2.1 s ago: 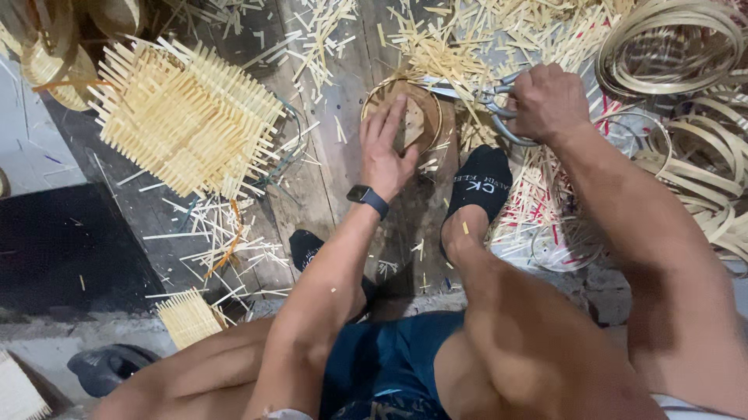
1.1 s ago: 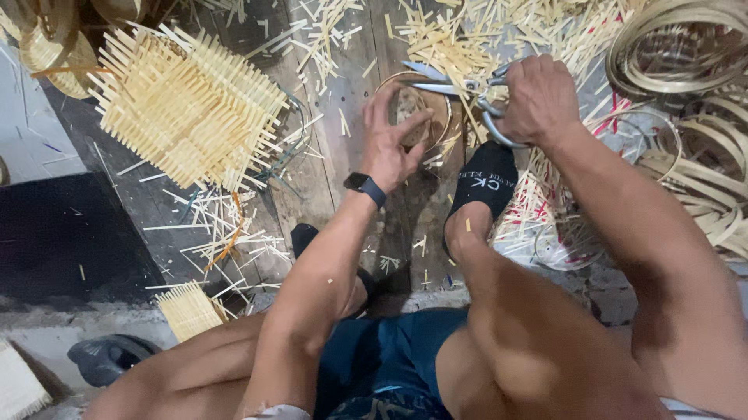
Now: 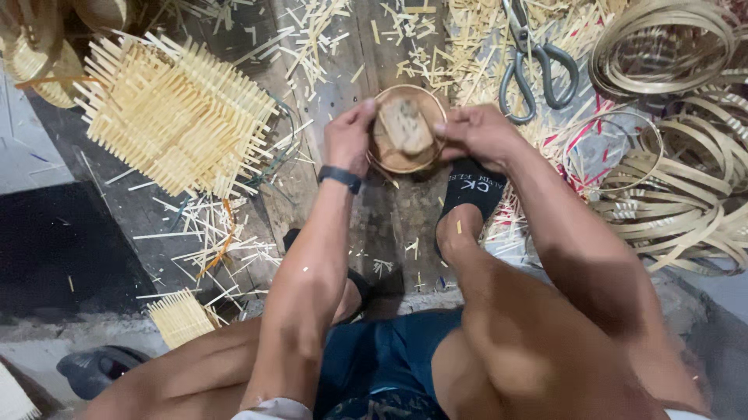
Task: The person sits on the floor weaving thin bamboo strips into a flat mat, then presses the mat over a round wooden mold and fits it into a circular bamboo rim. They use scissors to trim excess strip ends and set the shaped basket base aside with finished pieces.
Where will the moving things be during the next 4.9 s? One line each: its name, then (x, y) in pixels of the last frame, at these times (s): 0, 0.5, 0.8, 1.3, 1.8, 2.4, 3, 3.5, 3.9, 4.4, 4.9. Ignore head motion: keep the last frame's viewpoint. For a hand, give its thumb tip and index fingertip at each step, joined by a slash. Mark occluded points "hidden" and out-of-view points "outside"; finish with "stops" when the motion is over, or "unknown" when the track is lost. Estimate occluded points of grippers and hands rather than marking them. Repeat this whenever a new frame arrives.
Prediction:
round wooden mold: (407, 128) (401, 123) (423, 123) (440, 107) (472, 128) (400, 113) (385, 108) (385, 108) hidden hidden hidden
round woven bamboo basket base: (407, 129) (401, 125) (394, 114) (316, 109) outside hidden hidden hidden hidden hidden hidden
woven bamboo mat: hidden hidden hidden hidden hidden hidden (179, 93) (154, 91) (359, 100) (388, 113) (382, 128)
left hand: (377, 95)/(379, 94) (386, 141)/(392, 139) (388, 122)/(382, 115) (277, 82)/(272, 77) outside (366, 93)/(363, 85) (218, 139)/(180, 98) (172, 128)/(165, 104) (342, 171)/(356, 148) (350, 122)/(335, 107) (349, 148)/(341, 138)
right hand: (439, 123)/(437, 127) (435, 128)/(439, 134) (418, 132)/(425, 123) (444, 118)/(438, 119) (476, 128)/(465, 140) (431, 98)/(422, 107) (442, 118)/(435, 121) (440, 120)/(435, 122) (448, 101)/(427, 113) (420, 117)/(429, 113) (427, 129)/(441, 112)

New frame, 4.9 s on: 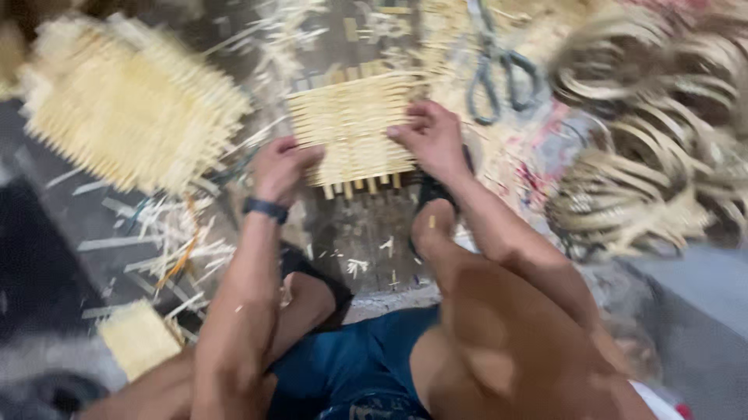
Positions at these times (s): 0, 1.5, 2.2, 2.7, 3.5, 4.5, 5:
woven bamboo mat: (354, 128) (340, 145) (340, 145) (340, 145) (340, 145) (344, 125) (346, 129)
thin bamboo rim ring: hidden (340, 81) (349, 131) (359, 121) (357, 119) (366, 121) (369, 123)
left hand: (322, 147)/(314, 137) (245, 68)/(281, 55) (291, 75)/(295, 101) (319, 118)/(313, 110) (318, 108)/(314, 108) (347, 64)/(349, 65) (355, 58)/(347, 81)
right hand: (399, 128)/(412, 113) (416, 16)/(395, 64) (391, 69)/(394, 107) (393, 98)/(398, 92) (391, 98)/(396, 93) (359, 154)/(366, 174) (381, 81)/(388, 91)

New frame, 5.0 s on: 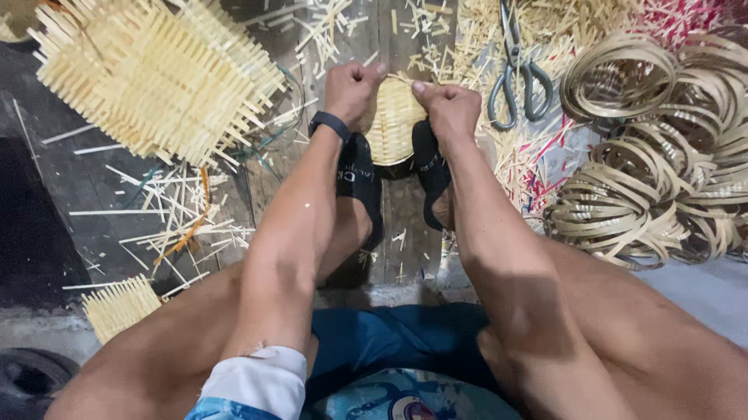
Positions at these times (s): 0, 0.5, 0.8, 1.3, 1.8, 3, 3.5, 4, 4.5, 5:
large metal scissors: (515, 68) (515, 68) (515, 68) (508, 92) (470, 117) (458, 102) (465, 103) (464, 104) (448, 100) (452, 99)
round wooden mold: hidden (408, 126) (399, 126) (405, 108) (404, 111) (402, 114) (402, 114) (404, 116) (393, 113) (396, 113)
woven bamboo mat: (395, 120) (430, 131) (422, 140) (425, 100) (417, 100) (423, 106) (426, 106) (426, 109) (417, 107) (417, 107)
thin bamboo rim ring: (395, 119) (413, 97) (399, 126) (401, 108) (399, 107) (400, 114) (402, 114) (402, 116) (393, 113) (394, 113)
left hand: (393, 55)/(380, 77) (402, 95)/(401, 84) (398, 165)/(404, 152) (421, 142)/(415, 84) (417, 131)/(394, 91) (417, 142)/(420, 113) (404, 153)/(406, 106) (386, 141)/(407, 97) (407, 139)/(406, 97) (396, 146)/(416, 113)
right hand: (412, 80)/(417, 91) (660, 44)/(684, 32) (510, 117)/(525, 102) (494, 133)/(500, 118) (471, 144)/(491, 117) (468, 122)/(495, 100) (475, 124)/(499, 116) (477, 118)/(498, 104) (472, 122)/(487, 104) (476, 115)/(483, 103)

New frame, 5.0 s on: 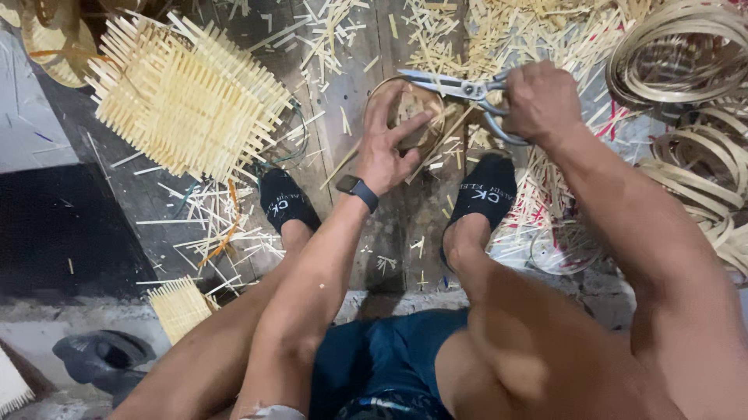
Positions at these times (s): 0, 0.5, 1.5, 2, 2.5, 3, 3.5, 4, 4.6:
large metal scissors: (477, 92) (496, 91) (537, 68) (541, 62) stops
round wooden mold: (408, 115) (407, 113) (420, 124) (430, 139) (420, 114) (415, 128) (425, 114) (450, 126) (426, 109)
woven bamboo mat: (406, 115) (406, 113) (420, 122) (430, 134) (419, 116) (415, 128) (410, 102) (172, 56) hidden
thin bamboo rim ring: (406, 115) (406, 113) (419, 119) (431, 132) (419, 116) (415, 128) (410, 102) (172, 56) hidden
left hand: (412, 150)/(428, 114) (415, 148)/(415, 98) (406, 78)/(399, 76) (429, 81)/(427, 81) (396, 131)/(406, 131) (397, 145)/(403, 140) (396, 103)/(397, 97) (113, 63)/(135, 45) (368, 78)/(372, 77)
right hand: (509, 107)/(518, 92) (508, 116)/(532, 116) (534, 119)/(574, 78) (461, 110)/(466, 112) (460, 117)/(465, 116) (451, 133)/(456, 136) (423, 132)/(423, 127) (482, 130)/(471, 144) (455, 135)/(446, 109)

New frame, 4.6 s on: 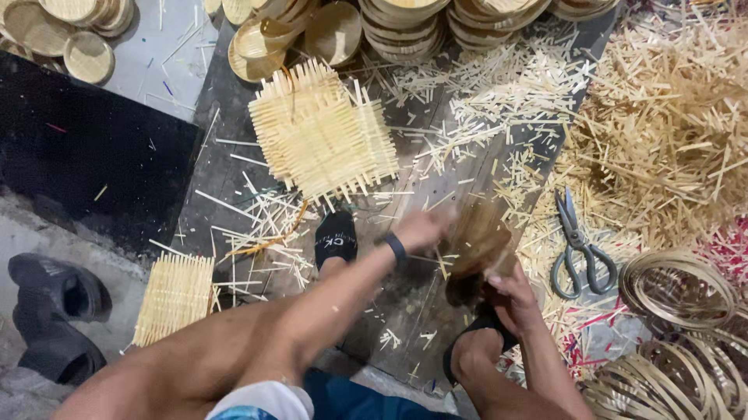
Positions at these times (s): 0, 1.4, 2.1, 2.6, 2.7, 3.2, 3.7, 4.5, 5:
woven bamboo mat: (318, 134) (474, 230) (479, 255) (483, 265) stops
bundle of bamboo rings: (678, 294) (678, 294) (678, 294) (678, 294) (684, 315) outside outside outside outside
left hand: (455, 206)/(452, 204) (440, 265)/(446, 252) (434, 242)/(428, 230) (401, 229)/(390, 210) (393, 224)/(385, 209) (388, 219)/(384, 208) (395, 224)/(392, 212) (441, 228)/(440, 214) (587, 263)/(544, 329)
right hand: (498, 278)/(494, 255) (522, 262)/(504, 256) (485, 267)/(499, 260) (671, 319)/(705, 322) (708, 338)/(730, 338) outside outside outside (578, 369)/(589, 364)

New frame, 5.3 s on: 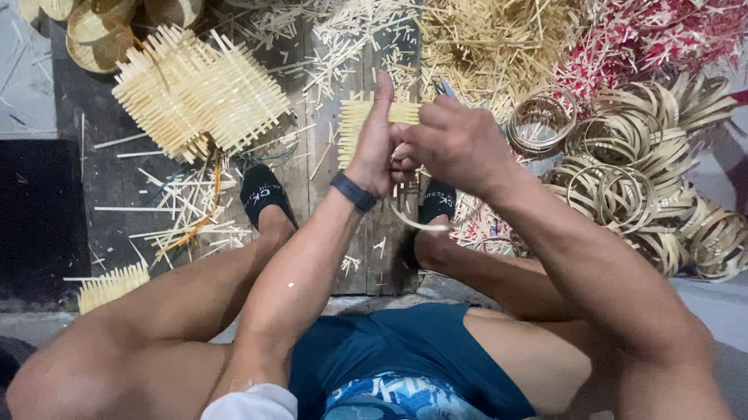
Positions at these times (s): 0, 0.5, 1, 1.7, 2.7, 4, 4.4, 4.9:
woven bamboo mat: (372, 131) (372, 131) (372, 131) (372, 131) (372, 131) (393, 142) (390, 147) (387, 143)
thin bamboo rim ring: (435, 192) (400, 141) (383, 126) (376, 150) (377, 147) (383, 155) (381, 157) (383, 146)
left hand: (378, 76)/(400, 134) (361, 88)/(364, 102) (344, 92)/(346, 104) (350, 140)/(343, 136) (352, 140)/(346, 134) (391, 116)/(383, 120) (393, 116)/(379, 127) (386, 133)/(384, 113)
right hand: (407, 134)/(422, 131) (449, 96)/(437, 120) (424, 119)/(420, 116) (407, 146)/(411, 143) (403, 145)/(407, 142) (383, 177)/(376, 193) (399, 139)/(401, 145) (505, 107)/(517, 108)

